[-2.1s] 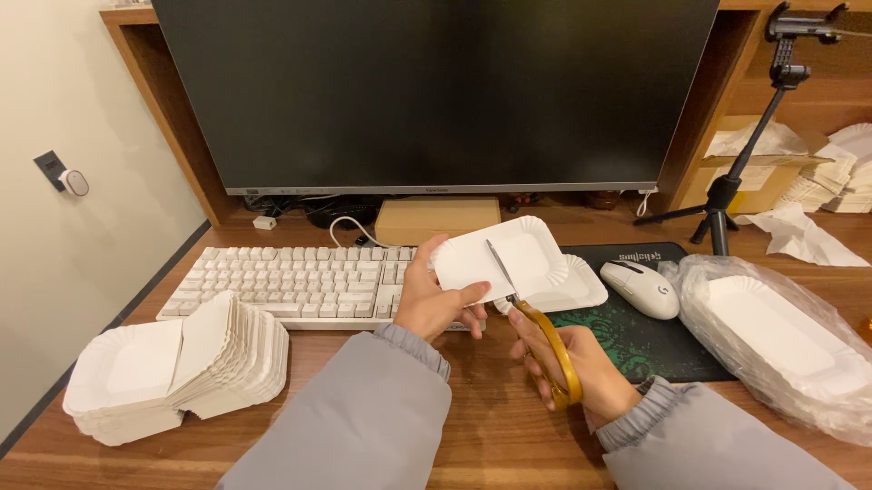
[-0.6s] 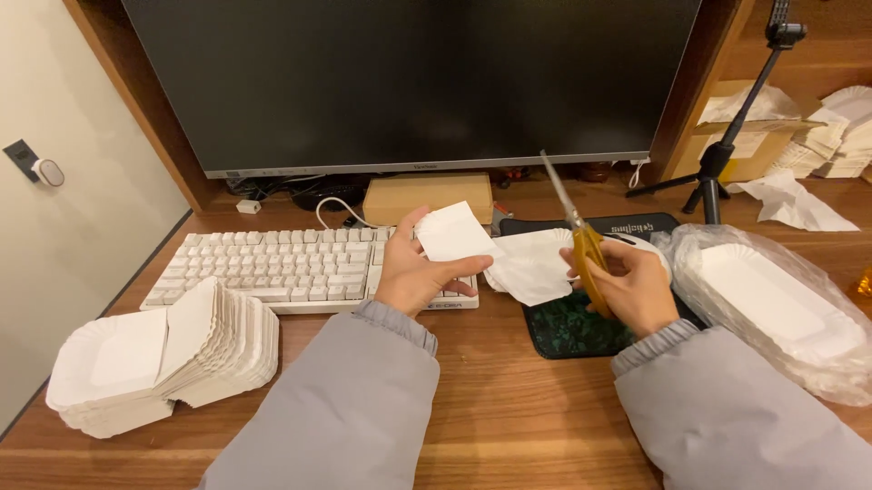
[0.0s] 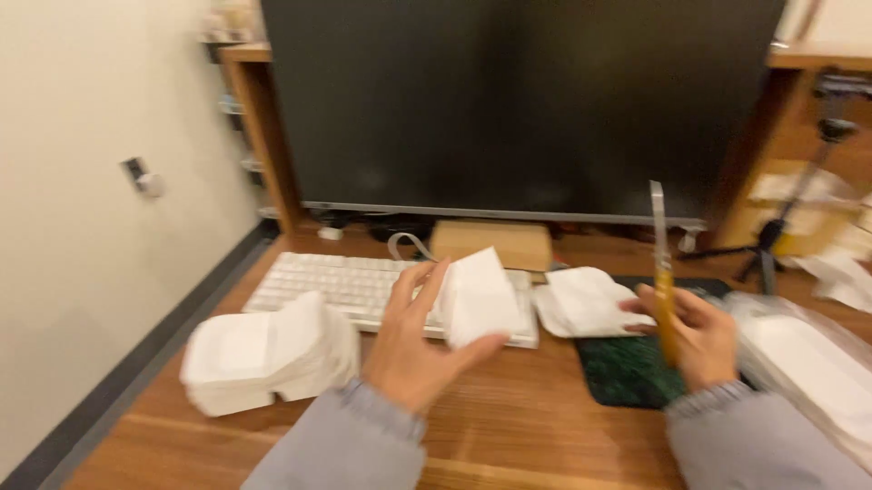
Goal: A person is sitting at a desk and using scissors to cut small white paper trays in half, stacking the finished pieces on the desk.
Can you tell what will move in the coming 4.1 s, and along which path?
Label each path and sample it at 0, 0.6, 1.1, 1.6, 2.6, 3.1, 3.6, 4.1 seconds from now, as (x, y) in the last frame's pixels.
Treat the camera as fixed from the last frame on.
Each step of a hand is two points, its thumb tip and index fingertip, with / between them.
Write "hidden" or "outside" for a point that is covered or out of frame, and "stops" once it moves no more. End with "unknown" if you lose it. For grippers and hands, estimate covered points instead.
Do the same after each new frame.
gold-handled scissors: (664, 279) (316, 296) (313, 311) (552, 288) (634, 307) (644, 297) (657, 288) (692, 288)
white paper tray: (478, 297) (233, 353) (236, 352) (231, 346) stops
white paper tray half: (595, 301) (296, 321) (292, 331) stops
white paper tray: (552, 305) (552, 305) (552, 305) (552, 305) (589, 306) (591, 304) (595, 299) (577, 281)
left hand: (499, 341)/(447, 264) (234, 391)/(217, 316) (249, 392)/(236, 317) (378, 346)/(386, 316) (563, 355)/(548, 302) (564, 354)/(545, 302) (566, 349)/(546, 299) (535, 288)/(495, 264)
right hand: (644, 295)/(637, 297) (327, 323)/(327, 302) (319, 339)/(315, 317) (535, 309)/(553, 309) (635, 326)/(656, 323) (646, 324)/(663, 316) (649, 314)/(671, 310) (631, 307)/(664, 309)

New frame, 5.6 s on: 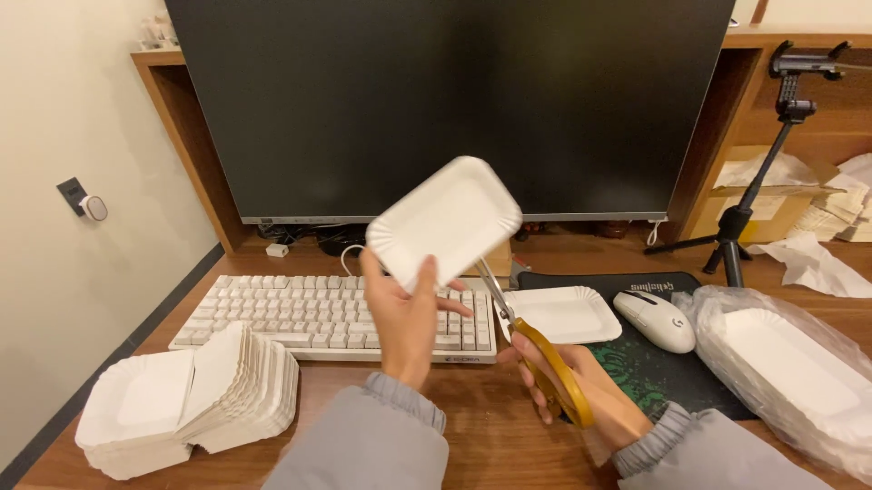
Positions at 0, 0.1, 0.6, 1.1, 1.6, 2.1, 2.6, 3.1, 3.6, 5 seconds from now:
gold-handled scissors: (520, 329) (520, 332) (525, 330) (526, 332) (524, 337) (523, 341) (528, 341) (532, 336) (542, 342) (612, 301)
white paper tray: (444, 223) (426, 225) (477, 250) (480, 257) (479, 262) (478, 266) (493, 276) (506, 286) (513, 301) (479, 301)
left hand: (433, 260)/(400, 232) (416, 258)/(386, 237) (457, 275)/(440, 248) (460, 282)/(443, 249) (462, 288)/(444, 258) (471, 295)/(423, 247) (486, 306)/(445, 253) (499, 316)/(459, 256) (510, 327)/(472, 264) (513, 343)/(457, 266)
right hand: (514, 333)/(495, 363) (513, 336)/(494, 364) (518, 334)/(500, 364) (517, 340)/(508, 376) (511, 345)/(520, 389) (513, 350)/(519, 393) (513, 349)/(521, 395) (516, 343)/(508, 385) (520, 344)/(511, 384) (588, 307)/(595, 324)

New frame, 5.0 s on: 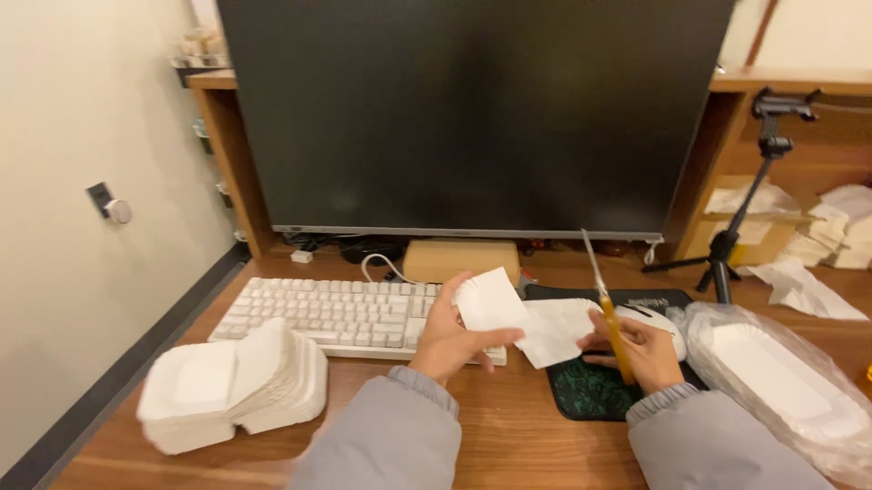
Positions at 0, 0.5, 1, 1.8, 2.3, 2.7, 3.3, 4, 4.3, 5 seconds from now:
gold-handled scissors: (608, 309) (609, 302) (393, 268) (289, 326) (416, 307) (412, 323) (481, 328) (603, 311) (598, 316) (606, 313)
white paper tray: (490, 304) (211, 354) (196, 380) (214, 371) (224, 362) (211, 366) (217, 372) (194, 374) stops
white paper tray half: (557, 331) (565, 326) (351, 293) (265, 353) stops
left hand: (520, 340)/(471, 273) (225, 410)/(183, 307) (178, 432)/(190, 358) (242, 423)/(254, 316) (235, 422)/(254, 312) (216, 432)/(243, 305) (210, 430)/(237, 327) (530, 343)/(526, 306) (535, 356)/(516, 307) (542, 360)/(517, 311)
right hand: (587, 313)/(592, 330) (595, 317)/(593, 314) (385, 313)/(389, 274) (295, 357)/(302, 331) (430, 332)/(434, 325) (417, 352)/(428, 340) (497, 358)/(499, 328) (605, 333)/(625, 327) (600, 338)/(623, 334) (608, 339)/(626, 323)

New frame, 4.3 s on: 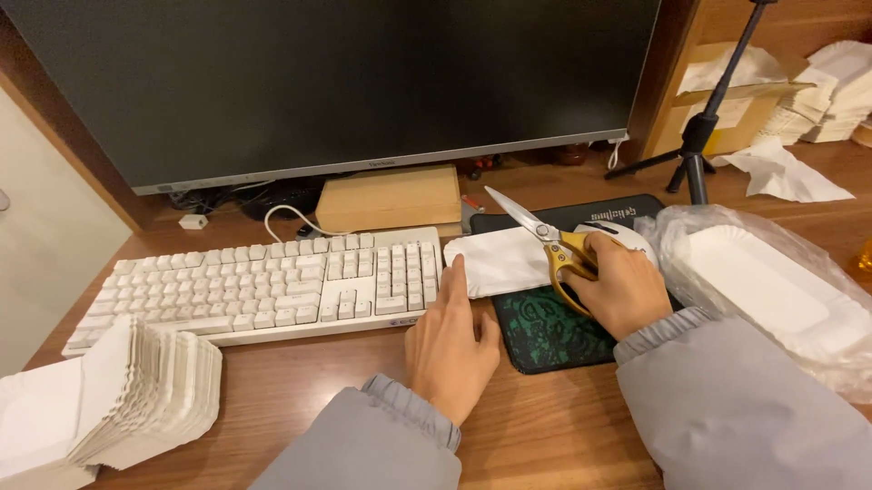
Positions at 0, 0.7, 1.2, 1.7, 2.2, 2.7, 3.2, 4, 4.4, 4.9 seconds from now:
gold-handled scissors: (559, 246) (568, 243) (576, 233) (600, 225) (576, 234) (540, 251) (489, 264) stops
white paper tray: (507, 261) (507, 261) (513, 250) (500, 242) (498, 233) (363, 202) (383, 139) (438, 176) stops
left hand: (483, 313)/(456, 255) (489, 321)/(456, 260) (484, 301)/(455, 250) (461, 270)/(430, 233) (460, 272)/(433, 234) (367, 224)/(346, 217) (392, 172)/(377, 163) (434, 195)/(425, 183) stops
right hand: (563, 273)/(588, 264) (571, 273)/(592, 251) (577, 266)/(599, 246) (568, 259)/(587, 249) (570, 270)/(591, 253) (538, 282)/(547, 272) (485, 275)/(478, 319) (489, 271)/(468, 304) (488, 273)/(469, 308) (485, 276)/(472, 319)

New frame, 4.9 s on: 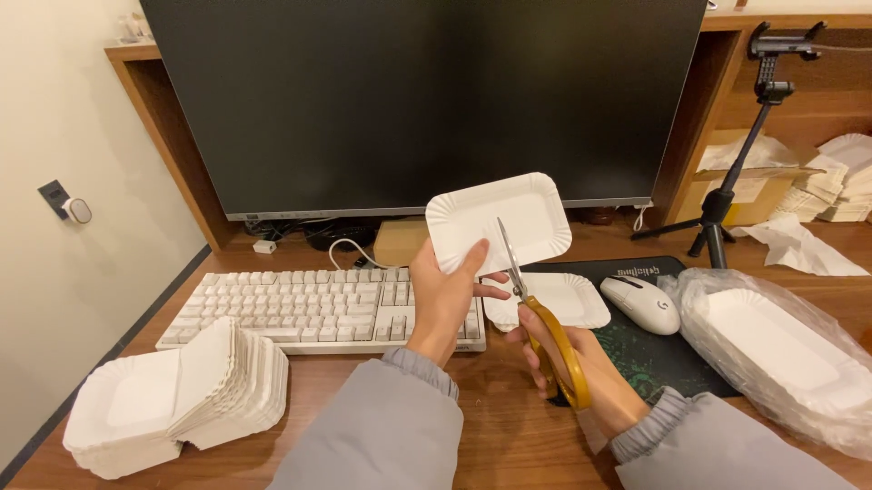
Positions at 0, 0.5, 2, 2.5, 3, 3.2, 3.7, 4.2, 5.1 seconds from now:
gold-handled scissors: (529, 304) (528, 310) (528, 318) (533, 318) (534, 323) (535, 325) (530, 335) (595, 283) (353, 256)
white paper tray: (499, 225) (498, 234) (504, 260) (512, 273) (509, 284) (511, 287) (482, 295) (452, 259) (124, 389)
white paper tray half: hidden hidden hidden hidden hidden hidden (547, 306) (543, 310) (298, 308)
left hand: (485, 240)/(478, 233) (486, 250)/(478, 239) (504, 283)/(459, 224) (515, 296)/(477, 239) (514, 306)/(473, 251) (515, 311)/(477, 257) (512, 314)/(470, 271) (491, 280)/(423, 247) (100, 453)/(101, 346)
right hand: (522, 308)/(507, 346) (516, 317)/(524, 363) (514, 324)/(517, 372) (518, 327)/(497, 343) (521, 327)/(496, 338) (520, 325)/(506, 369) (515, 326)/(520, 377) (571, 295)/(581, 313) (340, 291)/(342, 281)

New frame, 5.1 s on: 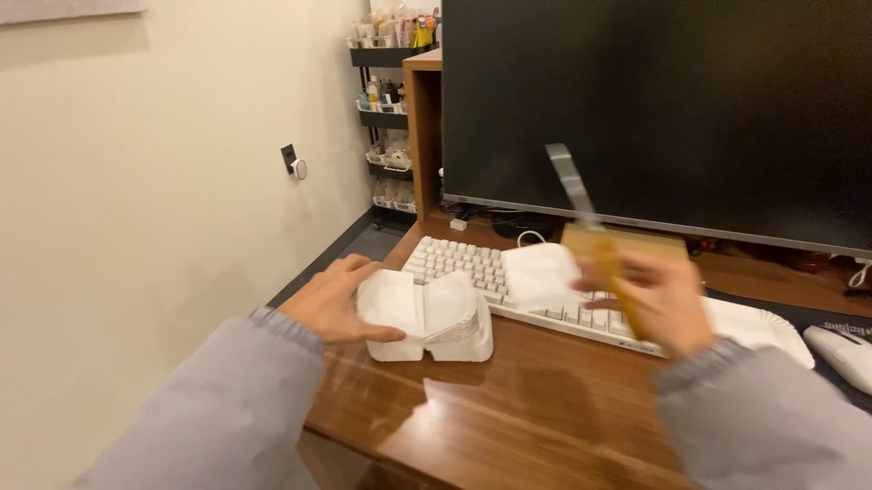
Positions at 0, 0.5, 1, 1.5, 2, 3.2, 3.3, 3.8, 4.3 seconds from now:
gold-handled scissors: (599, 245) (451, 264) (447, 272) (597, 278) (824, 316) (816, 318) (841, 311) outside (744, 310)
white paper tray: (391, 302) (402, 308) (405, 306) (409, 307) (385, 302) stops
white paper tray half: (541, 275) (438, 304) (442, 306) (446, 295) stops
white paper tray: (756, 331) (756, 331) (756, 331) (756, 331) (756, 331) (752, 314) (756, 313) (792, 300) (665, 227)
left hand: (399, 337)/(390, 269) (415, 346)/(404, 278) (415, 349)/(411, 278) (422, 344)/(428, 278) (686, 334)/(687, 305) (721, 366)/(705, 311) (728, 371)/(712, 319) (719, 306)/(702, 276) (637, 237)/(619, 233)
right hand: (587, 269)/(580, 262) (449, 287)/(459, 280) (452, 298)/(461, 289) (593, 315)/(597, 282) (814, 340)/(834, 341) (805, 343)/(829, 353) (798, 327)/(823, 336) (850, 319)/outside (731, 319)/(714, 326)

